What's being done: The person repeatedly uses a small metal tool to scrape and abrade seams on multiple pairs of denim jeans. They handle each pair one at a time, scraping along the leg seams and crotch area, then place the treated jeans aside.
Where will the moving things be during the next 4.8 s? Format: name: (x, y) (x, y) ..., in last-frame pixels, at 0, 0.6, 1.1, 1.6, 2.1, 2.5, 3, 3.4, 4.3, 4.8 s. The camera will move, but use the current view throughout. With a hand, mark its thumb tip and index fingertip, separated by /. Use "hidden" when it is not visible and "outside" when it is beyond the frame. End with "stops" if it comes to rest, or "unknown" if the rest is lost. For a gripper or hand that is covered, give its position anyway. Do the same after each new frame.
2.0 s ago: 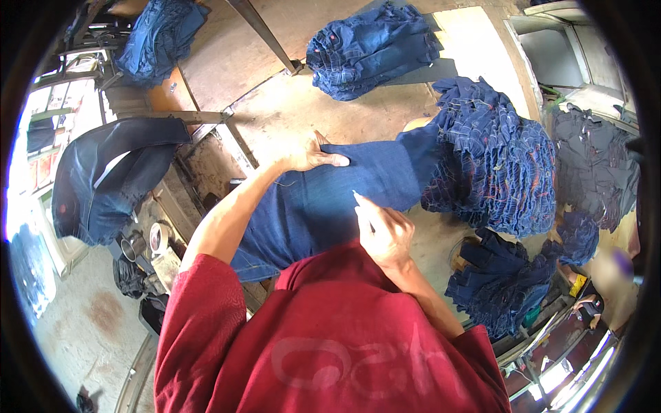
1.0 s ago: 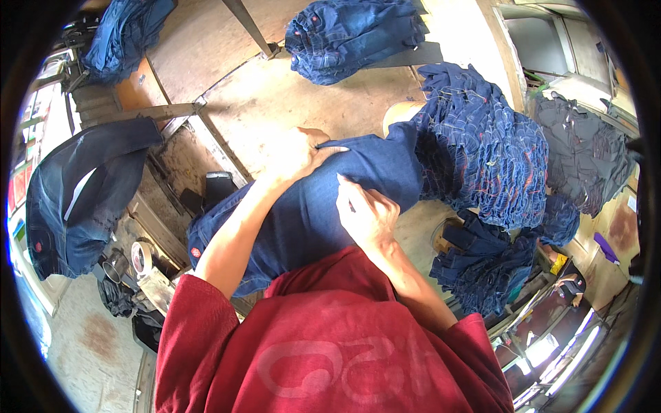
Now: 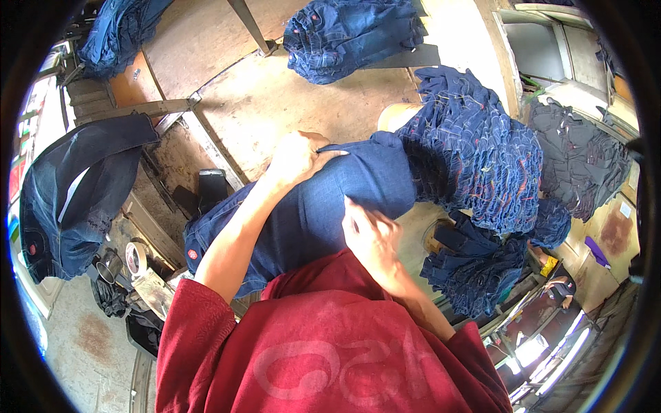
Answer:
blue denim jeans: (312, 211) (313, 210) (313, 210) (313, 211) (317, 212) (315, 210) (312, 201) (299, 206) (301, 220) (304, 220)
small metal scraping tool: (347, 199) (350, 203) (350, 191) (348, 181) (375, 199) (377, 186) (359, 184) (380, 179) (382, 193) (383, 198)
left hand: (341, 157)/(316, 157) (341, 157)/(321, 154) (343, 157)/(317, 156) (343, 157)/(325, 151) (337, 173)/(321, 157) (312, 213)/(306, 210) (318, 219)/(312, 219) (313, 225)/(309, 223) (345, 223)/(349, 231) (344, 227)/(345, 232)
right hand: (350, 209)/(346, 202) (351, 206)/(348, 197) (352, 199)/(350, 191) (351, 193)/(349, 186) (369, 198)/(378, 190) (370, 192)/(377, 192) (341, 203)/(341, 199) (361, 190)/(361, 188) (372, 199)/(384, 208) (374, 203)/(387, 213)

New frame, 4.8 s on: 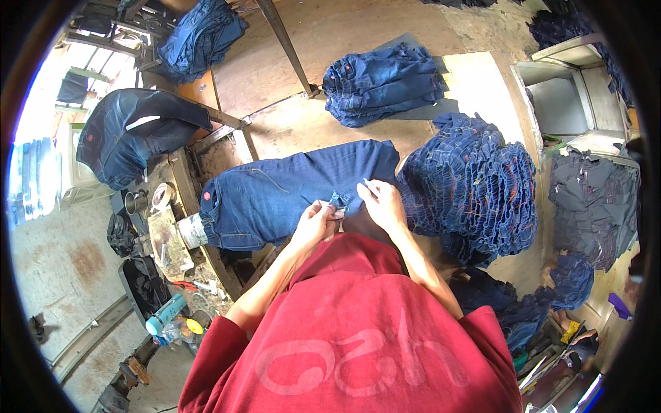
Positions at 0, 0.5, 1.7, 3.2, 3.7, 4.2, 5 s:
blue denim jeans: (299, 189) (299, 190) (280, 198) (260, 203) (260, 205) (262, 205) (266, 205)
small metal scraping tool: (368, 184) (365, 188) (331, 204) (260, 228) (209, 243) (215, 244) (232, 251)
left hand: (332, 203)/(333, 210) (339, 199)/(338, 205) (236, 226)/(252, 214) (214, 254)/(226, 235) (218, 255)/(225, 235) (220, 255)/(227, 235) (216, 262)/(226, 239)
right hand: (358, 185)/(372, 200) (357, 188)/(370, 201) (329, 209)/(333, 210) (257, 232)/(266, 233) (215, 243)/(222, 253) (220, 242)/(228, 254) (228, 252)/(239, 264)

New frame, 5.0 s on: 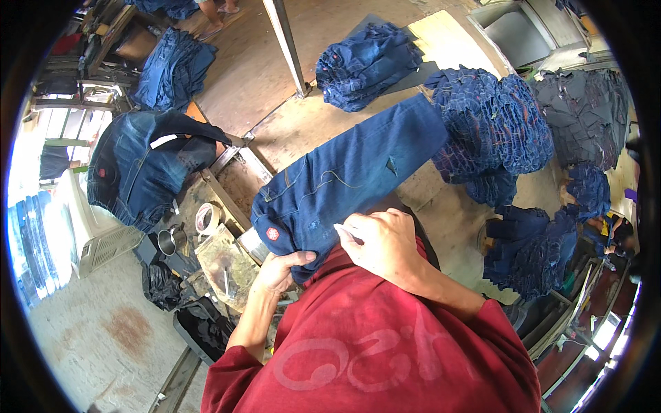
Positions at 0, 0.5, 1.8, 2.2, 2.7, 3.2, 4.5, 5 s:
blue denim jeans: (343, 181) (338, 181) (413, 108) (361, 157) (365, 163) stops
small metal scraping tool: (341, 228) (368, 177) hidden (363, 217) (411, 159) (378, 151) stops
left hand: (310, 258)/(309, 231) (298, 247)/(298, 223) (366, 98)/(385, 92) (320, 204)/(324, 197) (346, 113)/(320, 109) (378, 106)/(360, 112) (365, 100)/(358, 102) (365, 100)/(358, 100)
right hand: (337, 230)/(353, 239) (380, 181)/(386, 184) (430, 150)/(444, 143) (375, 239)/(354, 219) (412, 164)/(413, 157) (383, 156)/(379, 151) (386, 165)/(381, 156) (387, 166)/(379, 154)

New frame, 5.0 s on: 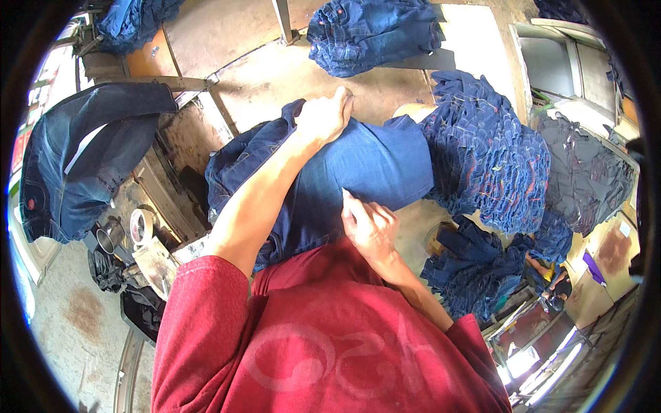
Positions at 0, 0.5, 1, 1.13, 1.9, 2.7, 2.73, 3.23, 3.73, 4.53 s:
blue denim jeans: (325, 181) (326, 181) (326, 182) (325, 184) (327, 182) (323, 180) (323, 181) (321, 185) (319, 189) (312, 195)
small metal scraping tool: (346, 193) (351, 202) (352, 200) (350, 196) (354, 199) (359, 193) (360, 192) (354, 180) (374, 177) (359, 208)
left hand: (354, 100)/(345, 95) (352, 101)/(343, 99) (351, 101)/(343, 98) (353, 101)/(344, 97) (353, 102)/(344, 99) (317, 210)/(313, 202) (315, 209)/(311, 202) (312, 210)/(306, 205) (327, 215)/(319, 206) (342, 212)/(344, 215)
right hand: (350, 207)/(345, 194) (355, 210)/(351, 204) (355, 208)/(353, 204) (353, 207)/(350, 203) (355, 204)/(354, 204) (356, 194)/(365, 194) (356, 193)/(365, 194) (340, 188)/(345, 182) (358, 190)/(353, 189) (354, 211)/(354, 208)

